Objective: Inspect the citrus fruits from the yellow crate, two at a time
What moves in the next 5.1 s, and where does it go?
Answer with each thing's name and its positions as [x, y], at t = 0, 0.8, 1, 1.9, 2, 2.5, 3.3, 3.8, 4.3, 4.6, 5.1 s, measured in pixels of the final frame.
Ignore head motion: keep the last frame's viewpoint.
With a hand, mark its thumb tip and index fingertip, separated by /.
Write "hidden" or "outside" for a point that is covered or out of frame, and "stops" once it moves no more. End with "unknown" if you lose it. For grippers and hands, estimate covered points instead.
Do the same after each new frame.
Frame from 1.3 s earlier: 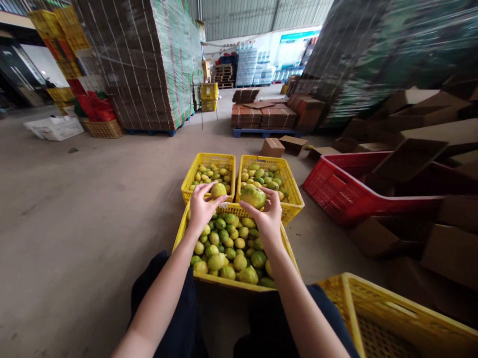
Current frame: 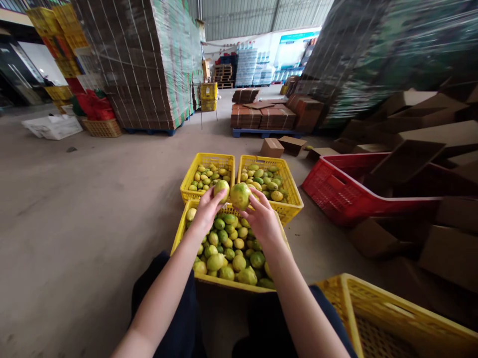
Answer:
small yellow lemon: [221, 191] [222, 193] [221, 191] [226, 195] [226, 197] [227, 203] [226, 203] [223, 200] [223, 200] [222, 201] [228, 201]
large yellow-green lemon: [240, 196] [242, 196] [241, 196] [246, 198] [245, 200] [246, 202] [244, 207] [242, 203] [241, 203] [240, 203] [247, 202]
left hand: [223, 189]/[224, 185] [220, 187]/[222, 188] [228, 192]/[225, 188] [229, 194]/[230, 192] [227, 193]/[229, 193] [224, 190]/[227, 204] [223, 188]/[230, 203] [219, 187]/[228, 198] [218, 187]/[227, 197] [218, 187]/[226, 197] [229, 201]/[227, 202]
right hand: [250, 195]/[249, 189] [250, 194]/[246, 195] [250, 195]/[247, 192] [242, 197]/[241, 197] [243, 197]/[240, 197] [248, 194]/[241, 198] [252, 193]/[234, 208] [248, 193]/[232, 210] [243, 195]/[232, 212] [240, 196]/[231, 210] [247, 195]/[237, 208]

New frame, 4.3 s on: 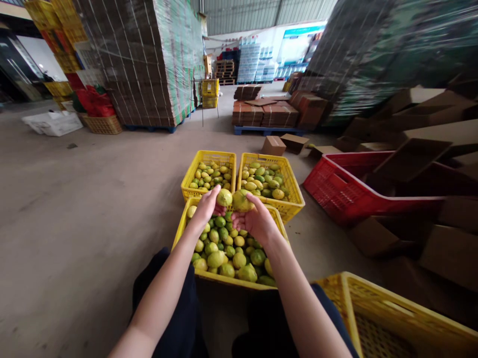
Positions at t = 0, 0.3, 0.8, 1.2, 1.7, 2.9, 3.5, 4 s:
large yellow-green lemon: [243, 201] [242, 201] [249, 200] [251, 200] [252, 197] [249, 199] stops
left hand: [219, 184]/[229, 194] [219, 184]/[228, 195] [230, 199]/[229, 200] [235, 209]/[232, 194] [237, 205]/[227, 183] [229, 206]/[234, 181] [228, 207]/[233, 180] [234, 199]/[226, 186]
right hand: [245, 193]/[234, 210] [242, 194]/[233, 208] [249, 193]/[239, 206] [254, 191]/[242, 200] [242, 201]/[253, 190] [245, 210]/[249, 188] [244, 211]/[248, 189] [240, 208]/[251, 196]

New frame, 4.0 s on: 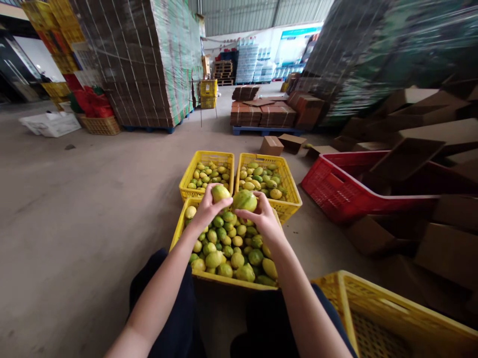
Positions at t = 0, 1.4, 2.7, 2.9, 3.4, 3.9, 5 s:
small yellow lemon: [220, 195] [208, 203] [209, 198] [208, 198] [207, 199] [204, 197] [216, 203]
large yellow-green lemon: [245, 202] [254, 212] [246, 210] [242, 210] [247, 211] [246, 210] [286, 219]
left hand: [230, 199]/[223, 186] [211, 189]/[212, 191] [205, 185]/[211, 182] [205, 187]/[210, 179] [207, 186]/[209, 183] [201, 187]/[207, 184] [211, 202]/[215, 202]
right hand: [236, 208]/[247, 196] [257, 197]/[249, 198] [248, 197]/[240, 198] [247, 198]/[239, 198] [249, 195]/[242, 195] [250, 197]/[242, 194] [287, 204]/[277, 201]

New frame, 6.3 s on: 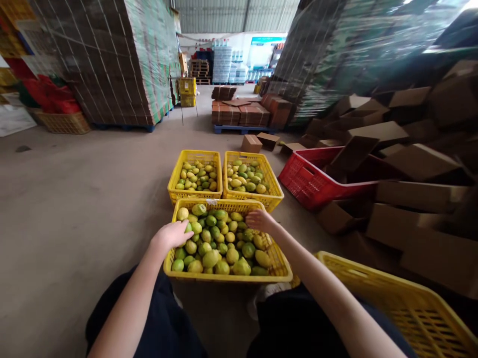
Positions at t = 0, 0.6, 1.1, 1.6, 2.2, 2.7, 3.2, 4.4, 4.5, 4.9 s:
large green lemon: [187, 230] hidden hidden [207, 224] [213, 231] [210, 234] [199, 231] [215, 198] [217, 196] [219, 198]
small green and yellow lemon: hidden hidden hidden hidden hidden hidden [225, 229] [240, 197] [246, 198] [247, 202]
left hand: [193, 231]/[188, 223] [201, 236]/[195, 230] [200, 235]/[195, 228] [212, 232]/[214, 209] [215, 241]/[213, 228] [211, 243]/[209, 232] [200, 238]/[199, 227] [225, 202]/[220, 195] [222, 191]/[222, 188] [215, 184]/[224, 186]
right hand: [255, 210]/[250, 212] [212, 226]/[213, 220] [207, 224]/[209, 217] [205, 217]/[200, 217] [224, 217]/[225, 220] [232, 232]/[232, 229] [222, 232]/[225, 226] [242, 202]/[238, 199] [251, 199]/[243, 199] [247, 202]/[248, 196]

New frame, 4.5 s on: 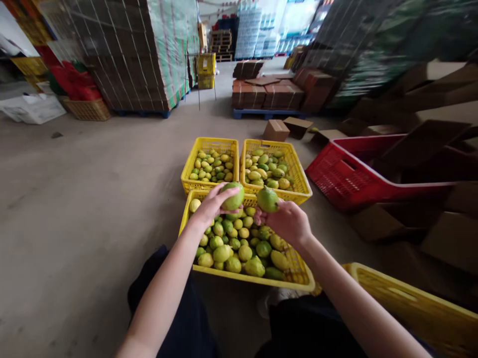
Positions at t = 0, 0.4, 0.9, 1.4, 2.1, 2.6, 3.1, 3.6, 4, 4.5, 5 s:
large green lemon: [232, 196] [235, 199] [230, 204] [234, 204] [243, 215] [242, 214] [240, 209] [225, 195] stops
small green and yellow lemon: [267, 200] [269, 206] [276, 214] [268, 214] [272, 219] [272, 219] [268, 215] [259, 201] [260, 200] [261, 197] [256, 195]
left hand: [238, 191]/[239, 186] [230, 182]/[241, 185] [227, 188]/[232, 189] [230, 187]/[238, 191] [239, 195]/[254, 204] [239, 195]/[255, 203] [236, 190]/[248, 196] [219, 189]/[229, 184] [221, 186]/[235, 185] [215, 188]/[234, 186] [216, 186]/[237, 185]
right hand: [274, 202]/[264, 200] [269, 207]/[271, 199] [291, 190]/[271, 199] [268, 190]/[264, 205] [275, 194]/[264, 213] [274, 194]/[264, 213] [267, 192]/[262, 207] [265, 193]/[259, 190] [263, 191]/[258, 189] [264, 185]/[257, 189] [253, 190]/[253, 186]

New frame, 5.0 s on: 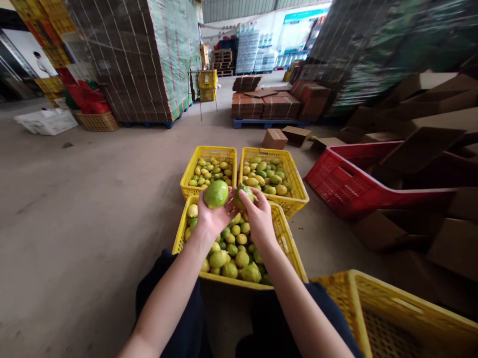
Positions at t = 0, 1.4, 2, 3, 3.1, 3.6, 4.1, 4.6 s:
large green lemon: [216, 194] [233, 201] [261, 195] [252, 207] [253, 209] [252, 207] [252, 208] [254, 204]
small green and yellow lemon: [243, 197] hidden [228, 201] [219, 203] [221, 203] [221, 198] [218, 202] [217, 205]
left hand: [207, 188]/[227, 187] [222, 195]/[234, 194] [225, 187]/[226, 181] [217, 186]/[221, 190] [218, 187]/[222, 189] [217, 187]/[224, 186] [214, 188]/[217, 180] [215, 190]/[216, 191]
right hand: [240, 191]/[241, 188] [223, 203]/[236, 193] [270, 190]/[262, 189] [256, 190]/[251, 194] [257, 191]/[251, 196] [255, 191]/[250, 194] [256, 194]/[248, 192] [261, 193]/[253, 188]

